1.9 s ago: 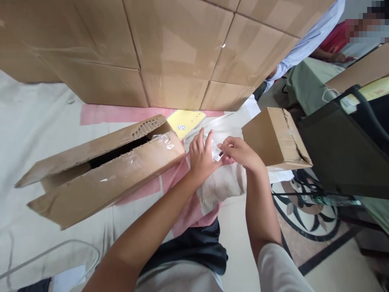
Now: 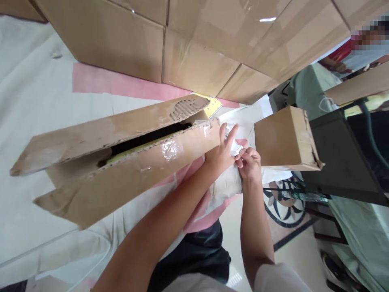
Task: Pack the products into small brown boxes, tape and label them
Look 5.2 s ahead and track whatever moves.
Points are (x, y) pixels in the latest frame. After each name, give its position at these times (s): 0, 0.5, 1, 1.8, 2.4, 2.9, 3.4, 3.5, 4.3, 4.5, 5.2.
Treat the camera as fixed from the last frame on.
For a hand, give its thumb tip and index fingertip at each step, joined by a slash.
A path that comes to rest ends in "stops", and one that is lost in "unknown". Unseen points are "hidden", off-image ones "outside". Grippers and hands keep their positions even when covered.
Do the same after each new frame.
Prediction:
small brown box with torn flap: (122, 158) (122, 158) (122, 158) (122, 158) (122, 158) (122, 158) (147, 157) (145, 155) (142, 151) (140, 153) (133, 159)
strip of clear tape: hidden hidden hidden hidden (244, 150) (133, 238) (42, 181) (27, 188) (132, 146) (130, 150) (73, 168)
left hand: (241, 148)/(236, 125) (240, 148)/(235, 125) (239, 149)/(235, 125) (241, 149)/(237, 151) (248, 152)/(245, 153) unknown
right hand: (240, 151)/(248, 162) (240, 153)/(248, 163) (246, 152)/(249, 162) (242, 159)/(245, 164) (242, 156)/(243, 158) (240, 156)/(240, 156) (147, 158)/(132, 126) (151, 159)/(137, 127) (147, 151)/(134, 123) stops

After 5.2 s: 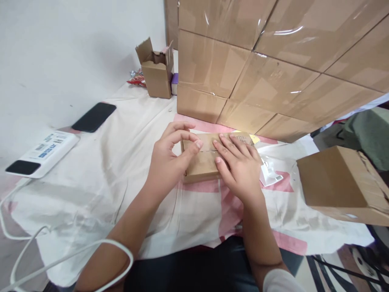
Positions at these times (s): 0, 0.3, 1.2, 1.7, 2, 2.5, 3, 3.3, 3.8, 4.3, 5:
small brown box with torn flap: (213, 157) (210, 156) (210, 160) (200, 168) (198, 191) (204, 192) (203, 191) (203, 196) (198, 160) (193, 152) (193, 152)
small white label: hidden hidden hidden hidden (221, 143) (221, 143) (231, 146) (241, 144) (264, 150) (246, 184) (235, 176)
strip of clear tape: (205, 150) (207, 153) (201, 156) (198, 171) (205, 200) (190, 189) (190, 188) (192, 190) hidden hidden hidden
left hand: (200, 141)/(199, 146) (204, 153)/(202, 146) (195, 140)/(194, 139) (195, 157)/(187, 154) (194, 161)/(190, 163) (202, 159)/(197, 165) (201, 156)/(197, 163) (196, 158)/(191, 156) (206, 179)/(217, 154) (239, 187)/(240, 185) (232, 179)/(230, 183)
right hand: (217, 156)/(212, 142) (217, 156)/(212, 142) (212, 161)/(208, 146) (240, 168)/(231, 159) (258, 147)/(251, 142) (231, 152)/(224, 145) (232, 144)/(233, 145) (243, 143)/(246, 144) (268, 150)/(267, 148) (254, 184)/(256, 180) (261, 159)/(256, 163)

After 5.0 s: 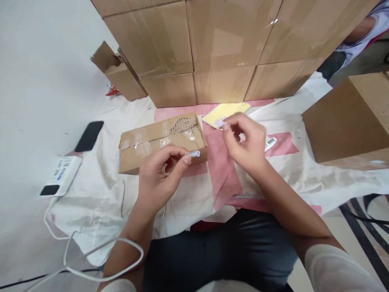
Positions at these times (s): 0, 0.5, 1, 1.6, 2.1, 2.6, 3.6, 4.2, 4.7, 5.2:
small brown box with torn flap: (162, 144) (162, 144) (162, 144) (162, 144) (162, 144) (162, 144) (171, 148) stops
small white label: (194, 153) (195, 157) (185, 151) (187, 150) (195, 162) (206, 151) (200, 153) (202, 153) (202, 150) (200, 149)
left hand: (189, 158)/(188, 162) (189, 160)/(189, 164) (180, 158)/(183, 143) (183, 155)/(189, 155) (189, 162)/(192, 163) (194, 165)/(184, 144) (157, 141)/(161, 127) (160, 141)/(161, 127) (163, 141)/(162, 126) (165, 142)/(161, 125)
right hand: (224, 128)/(221, 133) (231, 121)/(223, 117) (210, 154)/(204, 159) (208, 152)/(204, 153) (202, 163)/(193, 158) (213, 149)/(205, 152) (208, 153)/(203, 156) (206, 172)/(197, 154) (206, 169)/(201, 145) (203, 168)/(199, 143)

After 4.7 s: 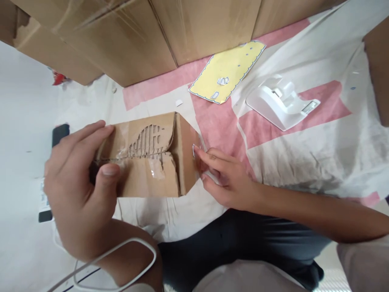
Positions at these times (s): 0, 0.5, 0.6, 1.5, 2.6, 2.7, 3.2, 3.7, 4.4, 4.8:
small white label: (194, 150) (192, 146) (192, 145) (194, 142) hidden hidden (215, 146) stops
small white label: (215, 96) (215, 96) (215, 96) (215, 96) (196, 142) (196, 142) (193, 147) stops
left hand: (116, 160)/(114, 126) (119, 160)/(112, 125) (119, 160)/(111, 125) (119, 158)/(114, 124) (118, 159)/(113, 124) (117, 160)/(113, 124) (117, 159)/(112, 124) (122, 160)/(112, 125) (126, 160)/(111, 125) (128, 158)/(113, 123)
right hand: (206, 174)/(189, 147) (203, 171)/(188, 138) (203, 170)/(189, 138) (205, 170)/(190, 139) (207, 169)/(191, 151) (207, 169)/(191, 150) (209, 179)/(194, 160) (208, 186)/(219, 193) (207, 176)/(226, 184) (208, 170)/(233, 177)

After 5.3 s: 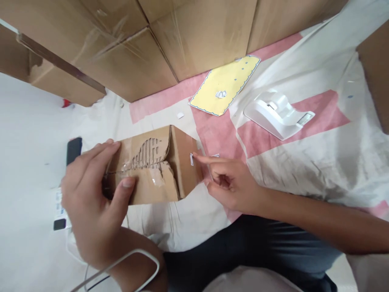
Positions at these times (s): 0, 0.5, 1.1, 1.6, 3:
left hand: (133, 173)/(122, 143) (132, 173)/(121, 142) (133, 173)/(123, 142) (132, 173)/(121, 144) (227, 181)/(235, 161)
right hand: (207, 180)/(230, 187) (208, 184)/(221, 187) (204, 190)/(217, 196) (207, 179)/(220, 189) unknown

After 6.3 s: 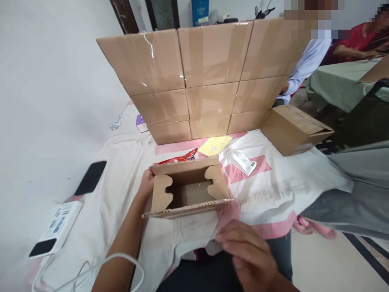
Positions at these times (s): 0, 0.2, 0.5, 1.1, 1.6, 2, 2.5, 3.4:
small brown box with notched inner flaps: (187, 188) (189, 191) (189, 191) (187, 195) (187, 199) (190, 201) (190, 192) (188, 196)
red snack packet: (181, 157) (120, 152) (193, 187) (198, 200) (195, 207) (195, 207) hidden hidden
left hand: (160, 165)/(156, 167) (111, 163)/(107, 165) (163, 184)/(167, 181) (192, 206)/(195, 191) (142, 198)/(162, 192) (145, 194)/(168, 181) (187, 212)/(189, 193) (185, 213)/(188, 195)
right hand: (230, 251)/(218, 242) (269, 227)/(263, 222) (265, 223)/(262, 218) (216, 196)/(217, 195) (227, 194)/(219, 194) (224, 210)/(216, 183) (245, 164)/(242, 158) (243, 156)/(250, 161)

